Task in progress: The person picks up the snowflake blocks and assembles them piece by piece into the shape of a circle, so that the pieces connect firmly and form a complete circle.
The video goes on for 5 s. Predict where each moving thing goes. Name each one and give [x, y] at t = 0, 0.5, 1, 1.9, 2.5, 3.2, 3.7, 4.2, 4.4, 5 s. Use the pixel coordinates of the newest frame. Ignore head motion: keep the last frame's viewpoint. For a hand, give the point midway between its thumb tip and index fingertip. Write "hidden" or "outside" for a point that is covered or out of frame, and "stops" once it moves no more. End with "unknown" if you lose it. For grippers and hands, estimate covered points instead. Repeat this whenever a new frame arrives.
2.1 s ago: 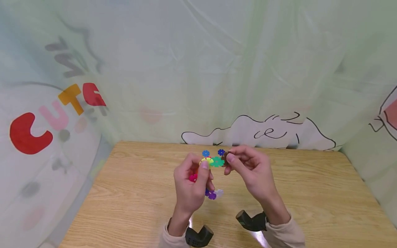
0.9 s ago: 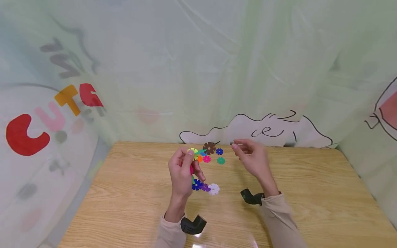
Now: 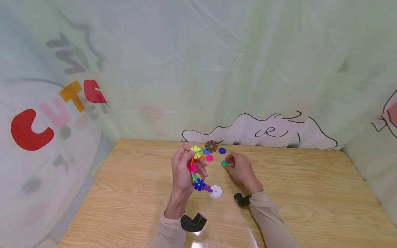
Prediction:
multicolored snowflake block assembly: [197, 171] [196, 170] [196, 170] [199, 172] [202, 175] [203, 176] [198, 173] [189, 170] [192, 171] [194, 172]
brown snowflake block: [212, 146] [209, 146] [209, 146] [212, 147] [212, 153] [213, 157] [205, 152] [193, 148] [196, 149] [199, 150]
green snowflake block: [225, 164] [212, 164] [214, 159] [219, 150] [218, 153] [220, 158] [213, 154] [210, 153] [209, 153] [206, 152]
pink snowflake block: [209, 158] [209, 158] [209, 158] [209, 158] [209, 158] [209, 158] [209, 158] [210, 158] [212, 160] [219, 170]
left hand: [203, 153] [207, 146] [208, 147] [213, 148] [218, 153] [218, 160] [209, 153] [198, 149] [201, 150] [204, 151]
right hand: [234, 164] [231, 162] [218, 170] [228, 151] [230, 155] [232, 162] [228, 154] [217, 165] [219, 170] [227, 172]

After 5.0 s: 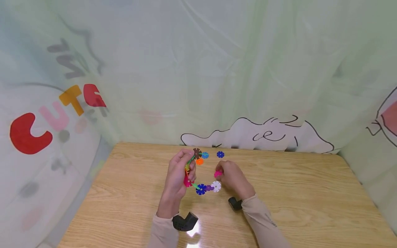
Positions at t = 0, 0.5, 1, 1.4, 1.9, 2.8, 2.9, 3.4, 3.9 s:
multicolored snowflake block assembly: [192, 176] [195, 176] [199, 178] [201, 179] [202, 179] [200, 180] [197, 179] [193, 176] [192, 179]
brown snowflake block: [197, 154] [200, 155] [203, 155] [206, 158] [207, 161] [196, 165] [192, 164] [181, 164] [180, 166]
green snowflake block: [204, 155] [208, 156] [213, 155] [215, 157] [217, 160] [203, 159] [199, 158] [187, 155] [185, 159]
pink snowflake block: [218, 174] [226, 156] [224, 155] [226, 156] [227, 157] [211, 157] [206, 155] [193, 150] [192, 153]
orange snowflake block: [200, 161] [200, 161] [200, 161] [200, 161] [200, 161] [200, 161] [200, 161] [200, 161] [209, 171]
left hand: [202, 154] [207, 154] [209, 156] [213, 158] [215, 162] [210, 155] [207, 153] [197, 153] [196, 154]
right hand: [226, 175] [232, 158] [232, 152] [235, 153] [235, 155] [224, 153] [226, 150] [212, 164] [216, 173]

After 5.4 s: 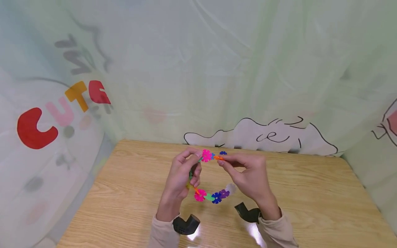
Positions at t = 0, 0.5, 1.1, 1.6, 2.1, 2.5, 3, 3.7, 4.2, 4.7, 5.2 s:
multicolored snowflake block assembly: [202, 181] [203, 182] [202, 178] [201, 176] [201, 177] [202, 177] [202, 176] [203, 174] [205, 174] [204, 170] [202, 171]
brown snowflake block: [193, 170] hidden hidden [188, 167] [188, 168] [189, 169] hidden hidden hidden [188, 167] [181, 168]
green snowflake block: [200, 161] hidden hidden [193, 159] [193, 160] hidden hidden hidden hidden hidden [185, 161]
pink snowflake block: [206, 156] [210, 158] [203, 156] [199, 153] [199, 154] [201, 154] [199, 154] [200, 156] [203, 160] [195, 150] [190, 153]
orange snowflake block: [218, 158] [216, 161] [212, 158] [208, 155] [208, 156] [210, 156] [209, 155] [212, 157] [215, 160] [206, 149] [199, 151]
dark blue snowflake block: [223, 154] [223, 154] [223, 154] [223, 154] [231, 168] [227, 158] [218, 159] [220, 160] [221, 163] [211, 150] [205, 151]
left hand: [211, 156] [216, 159] [208, 156] [206, 153] [205, 154] [207, 155] [206, 154] [208, 156] [212, 159] [201, 151] [196, 151]
right hand: [229, 161] [226, 165] [229, 156] [232, 157] [236, 167] [236, 159] [228, 158] [230, 160] [229, 164] [231, 147] [222, 161]

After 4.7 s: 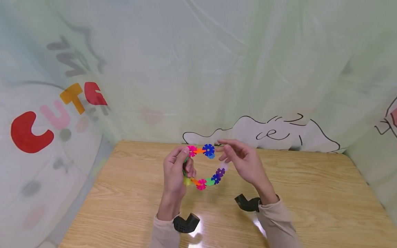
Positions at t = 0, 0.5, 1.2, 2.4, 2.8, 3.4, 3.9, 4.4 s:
multicolored snowflake block assembly: [202, 170] [200, 172] [201, 174] [202, 176] [201, 177] [199, 178] [200, 169] [203, 173]
brown snowflake block: [185, 167] [178, 169] [182, 170] [185, 178] [184, 177] [182, 177] [180, 176] [182, 184]
green snowflake block: hidden [182, 162] [184, 164] [187, 173] [185, 173] [182, 173] [179, 173] [181, 178]
pink snowflake block: [192, 151] [187, 153] [189, 157] [189, 166] [186, 164] [181, 165] [181, 164] [183, 168]
orange snowflake block: [200, 151] [195, 153] [196, 154] [194, 160] [199, 163] [197, 164] [184, 156] [188, 160]
dark blue snowflake block: [208, 150] [203, 151] [204, 152] [200, 154] [204, 157] [202, 158] [189, 148] [194, 154]
light blue snowflake block: [211, 156] [212, 154] [220, 167] [210, 158] [211, 159] [208, 162] [199, 149] [205, 155]
left hand: [199, 152] [194, 151] [203, 150] [205, 153] [210, 157] [206, 159] [193, 152] [196, 156]
right hand: [229, 146] [222, 161] [232, 167] [217, 159] [220, 158] [215, 159] [234, 151] [227, 160]

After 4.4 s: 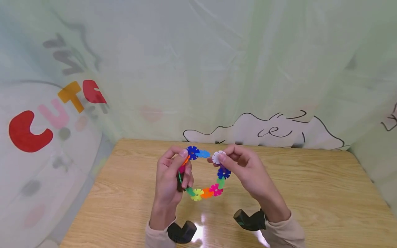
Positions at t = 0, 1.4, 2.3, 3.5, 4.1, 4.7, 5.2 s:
multicolored snowflake block assembly: [202, 173] [207, 176] [222, 183] [220, 181] stops
brown snowflake block: [181, 184] [189, 181] [211, 174] [210, 170] [216, 166] [215, 165] [219, 166]
green snowflake block: [180, 178] [192, 173] [215, 171] [216, 168] [223, 168] [221, 167] [224, 169]
pink snowflake block: [182, 167] [195, 166] [221, 169] [223, 168] [229, 171] [227, 170] [229, 174]
orange snowflake block: [187, 160] [200, 162] [227, 170] [229, 170] [232, 177] [229, 176] [231, 179]
dark blue snowflake block: [193, 153] [208, 158] [233, 174] [233, 174] [234, 183] [231, 182] [232, 186]
light blue snowflake block: [204, 154] [216, 162] [236, 179] [235, 179] [232, 188] [228, 187] [228, 191]
left hand: [195, 155] [212, 155] [210, 164] [219, 186] [209, 180] [212, 181] [213, 179]
right hand: [227, 160] [231, 166] [250, 187] [247, 186] [246, 190] [246, 185] [247, 188]

